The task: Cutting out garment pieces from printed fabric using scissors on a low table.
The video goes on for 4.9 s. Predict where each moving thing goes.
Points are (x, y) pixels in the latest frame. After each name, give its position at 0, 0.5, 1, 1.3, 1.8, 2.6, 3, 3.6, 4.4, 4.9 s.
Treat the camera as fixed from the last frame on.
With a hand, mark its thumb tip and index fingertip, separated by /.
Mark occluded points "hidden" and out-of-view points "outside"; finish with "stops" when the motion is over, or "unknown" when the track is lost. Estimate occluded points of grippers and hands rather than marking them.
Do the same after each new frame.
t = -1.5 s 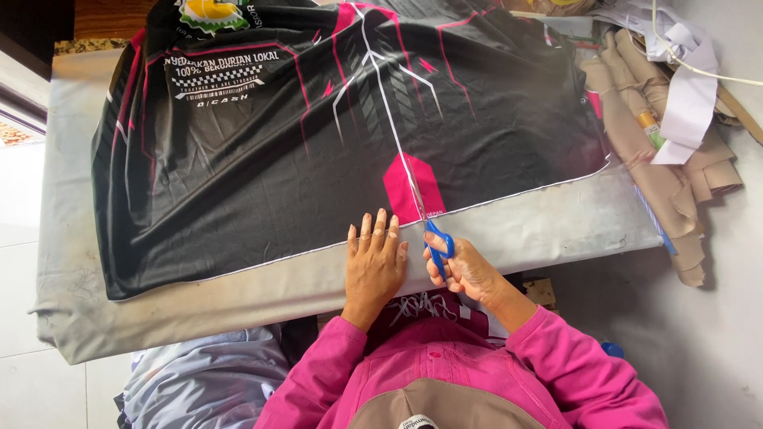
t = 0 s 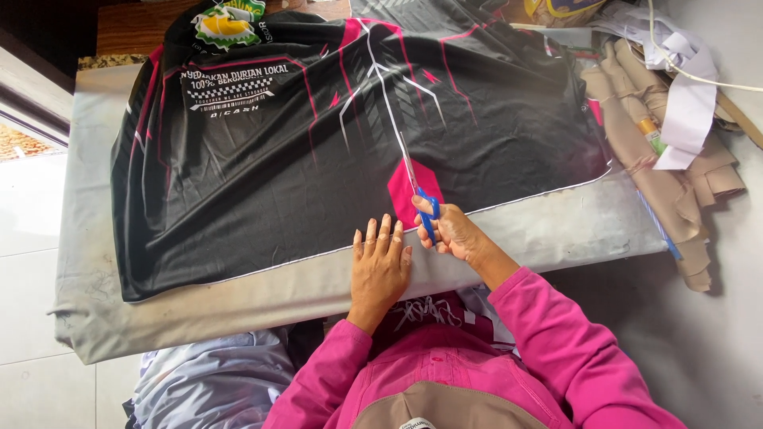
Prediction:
blue-handled scissors: (420, 197) (418, 195) (419, 194) (478, 201) (494, 182) (546, 243) (602, 185) (588, 164) (551, 247) (506, 254)
black and pink printed jersey fabric: (364, 141) (364, 141) (364, 141) (364, 141) (379, 146) (397, 167) (395, 167) (385, 168) stops
left hand: (408, 248)/(401, 223) (408, 248)/(401, 224) (408, 249)/(403, 224) (346, 254)/(348, 241) (321, 254)/(318, 254) (337, 344)/(338, 347) (213, 257)/(212, 253) (159, 263)/(150, 261) (345, 318)/(344, 323) (410, 298)/(405, 290)
right hand: (414, 195)/(415, 221) (410, 193)/(415, 216) (412, 198)/(418, 216) (468, 225)/(479, 220) (512, 211)/(520, 198) (559, 276)/(563, 259) (590, 220)/(609, 216) (590, 184)/(605, 185) (553, 253)/(563, 242) (526, 261)/(532, 252)

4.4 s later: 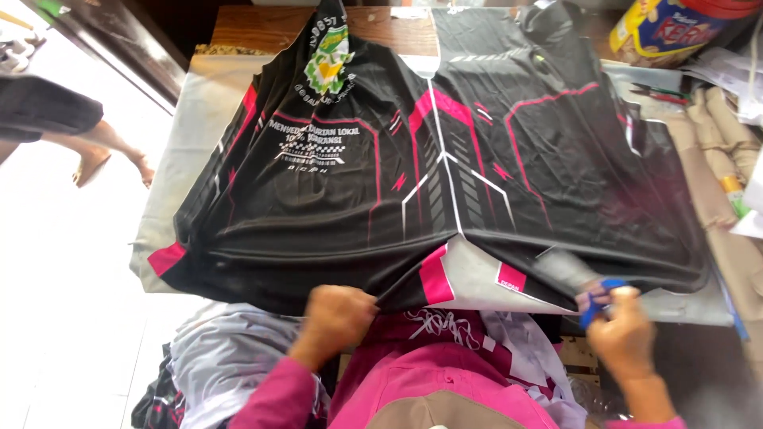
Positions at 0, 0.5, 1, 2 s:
blue-handled scissors: (589, 291) (538, 287) (560, 271) (535, 292)
left hand: (362, 308)/(360, 312) (427, 304)/(424, 295) (408, 269)/(410, 261) (425, 285)/(425, 285)
right hand: (590, 297)/(604, 288) (559, 299)/(566, 292) (559, 292)/(573, 282) (537, 308)/(551, 292)

